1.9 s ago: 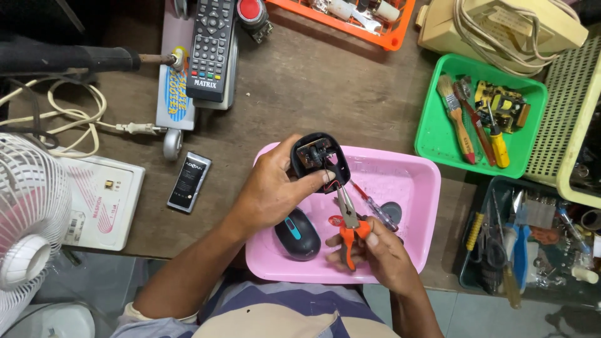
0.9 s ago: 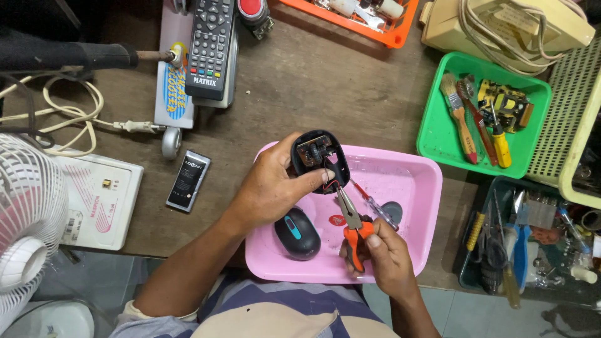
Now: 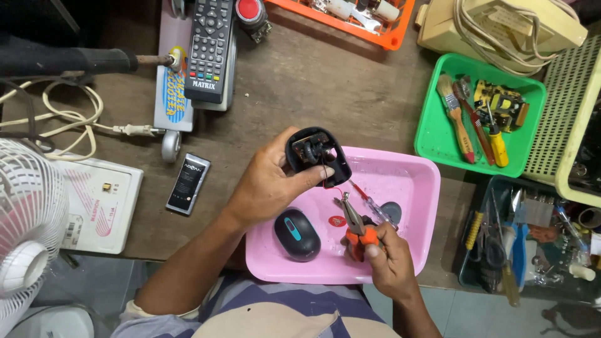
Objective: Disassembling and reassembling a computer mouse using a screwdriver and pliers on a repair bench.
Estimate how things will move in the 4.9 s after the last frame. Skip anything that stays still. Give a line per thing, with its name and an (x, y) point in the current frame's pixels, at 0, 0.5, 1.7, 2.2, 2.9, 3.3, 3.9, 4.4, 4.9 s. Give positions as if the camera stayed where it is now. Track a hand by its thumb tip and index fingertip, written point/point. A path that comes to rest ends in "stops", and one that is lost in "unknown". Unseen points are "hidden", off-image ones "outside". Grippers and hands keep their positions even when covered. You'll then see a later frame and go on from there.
open black mouse base with circuit board: (318, 157) (308, 153) (310, 199) (319, 194) (313, 186) (312, 186) (313, 189) (314, 187) (314, 183)
orange-handled needle-nose pliers: (360, 235) (348, 241) (404, 215) (372, 241) (356, 227) (356, 224) (356, 227) (353, 231) (353, 232)
left hand: (328, 170)/(322, 149) (317, 165)/(313, 139) (318, 209)/(319, 184) (322, 210)/(322, 187) (315, 201)/(306, 187) (315, 202)/(308, 186) (314, 204)/(312, 188) (316, 201)/(312, 184) (313, 197)/(314, 169)
right hand: (371, 245)/(369, 249) (362, 250)/(361, 258) (408, 228)/(411, 223) (399, 247)/(378, 253) (375, 236)/(376, 248) (375, 236)/(374, 246) (373, 237)/(366, 248) (367, 244)/(349, 244) (368, 248)/(352, 248)

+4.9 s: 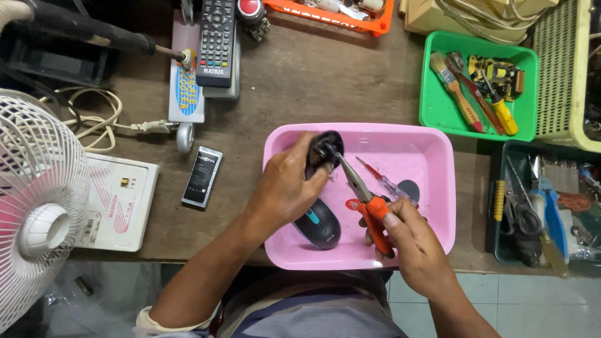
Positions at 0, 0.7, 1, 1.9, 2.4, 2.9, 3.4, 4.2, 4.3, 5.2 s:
open black mouse base with circuit board: (325, 155) (319, 153) (319, 159) (332, 166) (333, 168) (340, 173) (341, 175) (342, 173) (343, 167) (340, 158)
orange-handled needle-nose pliers: (371, 203) (378, 198) (413, 190) (457, 191) hidden hidden hidden hidden (458, 211) (458, 211)
left hand: (325, 168)/(323, 142) (327, 162)/(326, 134) (328, 168)/(325, 140) (338, 176)/(335, 150) (336, 175)/(339, 146) (343, 180)/(345, 152) (348, 175)/(355, 146) (345, 178)/(354, 143) (347, 174)/(350, 136) (344, 165)/(345, 128)
right hand: (388, 214)/(372, 221) (397, 211)/(396, 222) (436, 207)/(427, 210) (462, 199)/(465, 205) (395, 199)/(405, 190) (394, 178)/(388, 170) (364, 177)/(362, 165) (363, 184)/(361, 175) (357, 195)/(358, 183) (360, 155)/(357, 119)

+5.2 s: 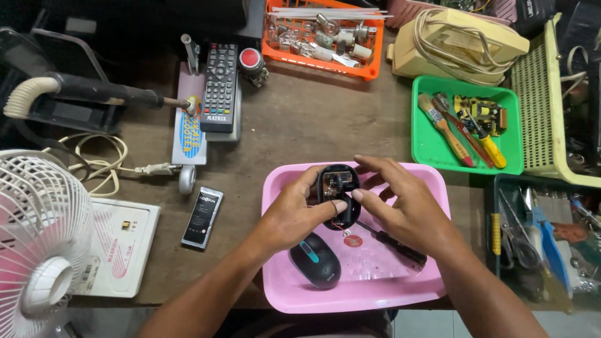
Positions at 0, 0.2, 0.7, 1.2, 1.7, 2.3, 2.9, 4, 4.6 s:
open black mouse base with circuit board: (339, 196) (340, 196) (352, 186) (349, 190) (343, 196) (343, 198) (344, 198) (345, 209) (345, 207)
left hand: (343, 204)/(342, 168) (347, 203)/(345, 163) (346, 196)/(349, 164) (339, 192)/(342, 177) (338, 193)/(337, 181) (338, 192)/(338, 181) (340, 194)/(341, 183) (338, 200)/(340, 192) (335, 199)/(337, 192)
right hand: (358, 194)/(354, 159) (351, 197)/(345, 163) (362, 190)/(359, 159) (360, 197)/(359, 165) (356, 202)/(367, 187) (354, 208)/(354, 191) (347, 209)/(345, 185) (349, 206)/(342, 190) (351, 205)/(344, 185)

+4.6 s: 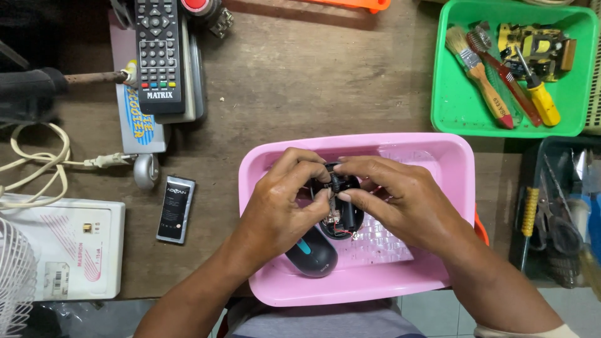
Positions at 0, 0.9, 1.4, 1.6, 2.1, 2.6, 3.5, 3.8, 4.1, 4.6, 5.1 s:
open black mouse base with circuit board: (337, 201) (341, 202) (340, 204) (340, 205) (341, 207) (339, 200) (329, 190) (326, 188) (318, 191) (319, 184) (327, 185)
left hand: (325, 192)/(326, 183) (329, 196)/(331, 187) (328, 196)/(331, 186) (329, 197)/(332, 187) (329, 201)/(332, 191) (332, 197)/(334, 188) (318, 183)/(320, 175) (313, 180)/(313, 170) (309, 180)/(306, 171) (306, 179)/(305, 168) (315, 182)/(312, 169)
right hand: (345, 197)/(338, 169) (352, 190)/(352, 187) (353, 188)/(353, 185) (351, 192)/(349, 184) (353, 195)/(352, 188) (354, 193)/(354, 188) (346, 217)/(322, 208) (343, 221)/(330, 215) (365, 221)/(344, 218) (416, 244)/(404, 233) (366, 204)/(349, 177)

